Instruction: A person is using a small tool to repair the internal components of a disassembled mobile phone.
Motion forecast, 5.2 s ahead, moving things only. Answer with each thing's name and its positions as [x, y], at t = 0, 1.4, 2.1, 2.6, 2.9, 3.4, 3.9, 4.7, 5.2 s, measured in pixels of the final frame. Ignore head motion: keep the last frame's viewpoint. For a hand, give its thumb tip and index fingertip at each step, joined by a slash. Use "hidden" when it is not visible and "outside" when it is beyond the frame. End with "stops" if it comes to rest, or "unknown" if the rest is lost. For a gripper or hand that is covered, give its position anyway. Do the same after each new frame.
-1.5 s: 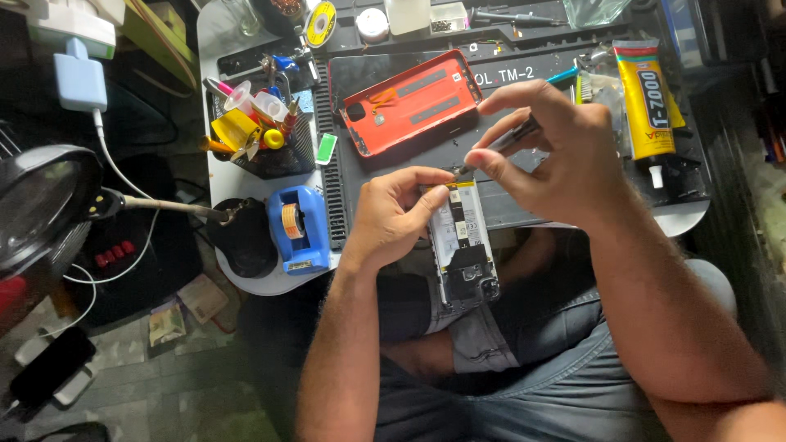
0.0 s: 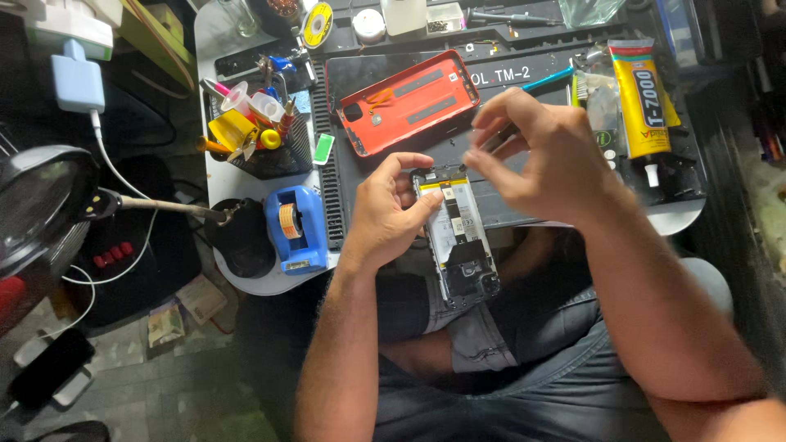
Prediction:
small black screwdriver: [494, 141] [499, 139] [512, 112] [506, 129] [502, 132] [503, 131] [502, 131] [496, 136] [498, 137]
left hand: [439, 194]/[433, 166] [441, 196]/[450, 182] [438, 197]/[449, 180] [441, 189]/[447, 171] [441, 187]/[450, 181] [441, 185]/[447, 186] stops
right hand: [461, 150]/[490, 131] [477, 153]/[484, 129] [492, 112]/[508, 88] [480, 133]/[496, 99] [474, 137]/[488, 105] [477, 134]/[492, 104] [473, 134]/[491, 103] [468, 140]/[485, 111] [467, 146]/[487, 112]

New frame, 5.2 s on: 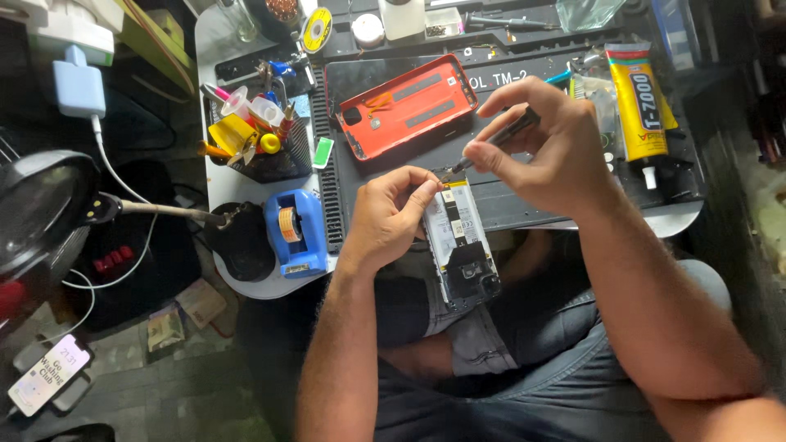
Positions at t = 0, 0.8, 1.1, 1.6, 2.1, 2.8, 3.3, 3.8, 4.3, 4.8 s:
right hand: [466, 149]/[485, 116] [470, 146]/[485, 114] [463, 148]/[478, 117] [454, 162]/[469, 131] [450, 154]/[478, 132] [451, 159]/[467, 143] [460, 158]/[468, 140] [477, 147]/[494, 123] [473, 153]/[488, 127] [469, 159]/[484, 133]

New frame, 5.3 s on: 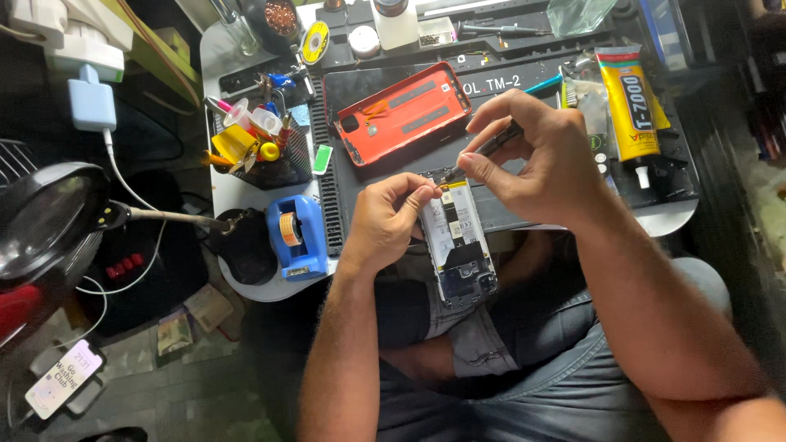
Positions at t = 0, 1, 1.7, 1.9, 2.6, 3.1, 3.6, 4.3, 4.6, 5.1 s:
small black screwdriver: [490, 146] [485, 152] [498, 136] [491, 137] [481, 146] [477, 140] [476, 140] [476, 140] [476, 145] [498, 129]
right hand: [461, 157]/[471, 133] [461, 165]/[471, 139] [474, 148]/[484, 121] [471, 145]/[482, 120] [450, 156]/[473, 128] [444, 147]/[472, 131] [445, 145]/[470, 125] [461, 144]/[472, 128] [461, 153]/[465, 133] [473, 135]/[485, 114]

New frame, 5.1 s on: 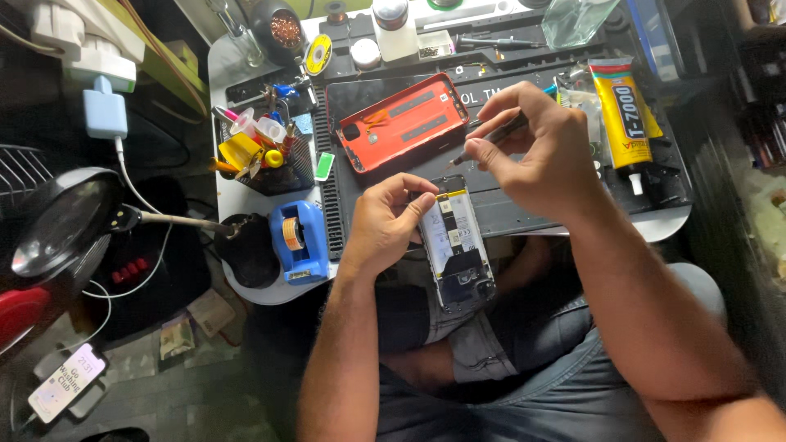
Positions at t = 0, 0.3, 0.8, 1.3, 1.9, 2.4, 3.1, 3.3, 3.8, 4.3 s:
small black screwdriver: [494, 136] [499, 141] [486, 153] [487, 151] [485, 154] [481, 155] [484, 149] [483, 150] [476, 159] [479, 156]
left hand: [434, 196]/[437, 192] [433, 192]/[438, 185] [430, 187]/[436, 181] [430, 186]/[433, 183] [430, 186]/[433, 186] [429, 187]/[435, 186] [442, 212]/[426, 167] [442, 211]/[429, 167] [441, 212]/[427, 167] [442, 211]/[439, 175]
right hand: [470, 142]/[481, 123] [473, 147]/[484, 128] [460, 162]/[472, 149] [461, 158]/[473, 149] [459, 163]/[472, 150] [455, 164]/[466, 150] [463, 156]/[471, 133] [461, 157]/[468, 136] [449, 159]/[461, 145] [460, 166]/[458, 145]

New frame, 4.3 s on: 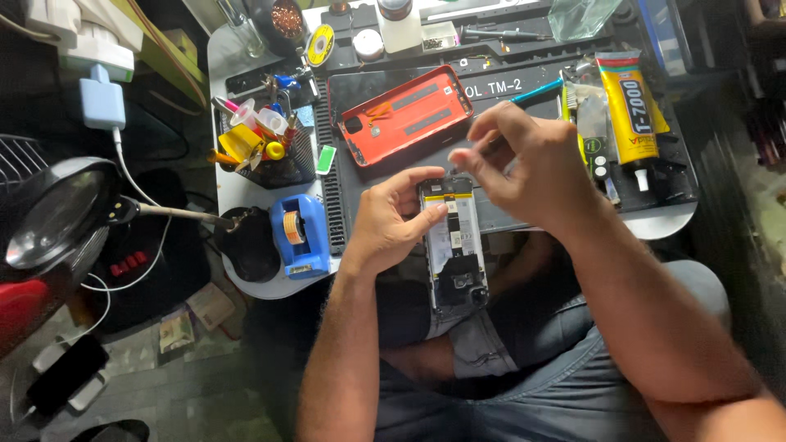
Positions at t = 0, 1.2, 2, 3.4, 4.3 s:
disassembled phone: [453, 244] [454, 251] [449, 247] [486, 176] [417, 187]
small black screwdriver: [484, 150] [481, 152] [586, 139] hidden [508, 148]
left hand: [446, 206]/[442, 170] [445, 209]/[443, 177] [435, 205]/[441, 179] [429, 203]/[394, 189] [435, 201]/[438, 153]
right hand: [465, 160]/[464, 139] [455, 173]/[453, 136] [557, 138]/[563, 135] [517, 150]/[534, 99] [508, 172]/[520, 149]

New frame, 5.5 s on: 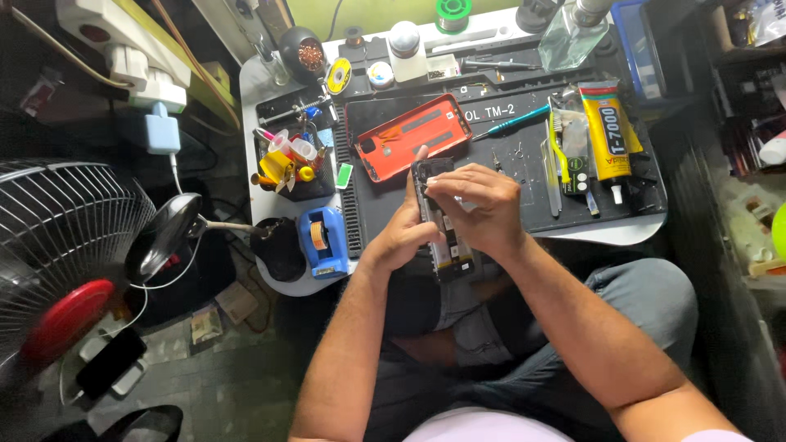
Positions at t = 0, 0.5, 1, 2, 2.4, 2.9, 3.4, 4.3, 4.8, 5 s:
disassembled phone: [445, 221] [444, 224] [446, 225] [438, 226] [433, 227] [432, 230] [434, 230] [440, 215] [431, 211] [434, 210]
red phone back cover: [413, 138] [413, 138] [413, 138] [413, 138] [413, 138] [413, 138] [412, 140] [481, 146] [468, 177] [475, 167]
left hand: [444, 242]/[424, 164] [445, 244]/[431, 158] [445, 247]/[433, 163] [430, 215]/[441, 158] [422, 188]/[446, 152] [423, 193]/[448, 155] [430, 203]/[447, 169] [418, 212]/[427, 167] [401, 201]/[415, 160] [404, 200]/[417, 163]
right hand: [432, 187]/[426, 190] [437, 186]/[433, 185] [436, 193]/[431, 194] [453, 183]/[444, 176] [449, 172]/[445, 168] [448, 174]/[444, 165] [439, 153]/[439, 146] [515, 167]/[510, 162] [500, 186]/[494, 178] [505, 180]/[501, 172]

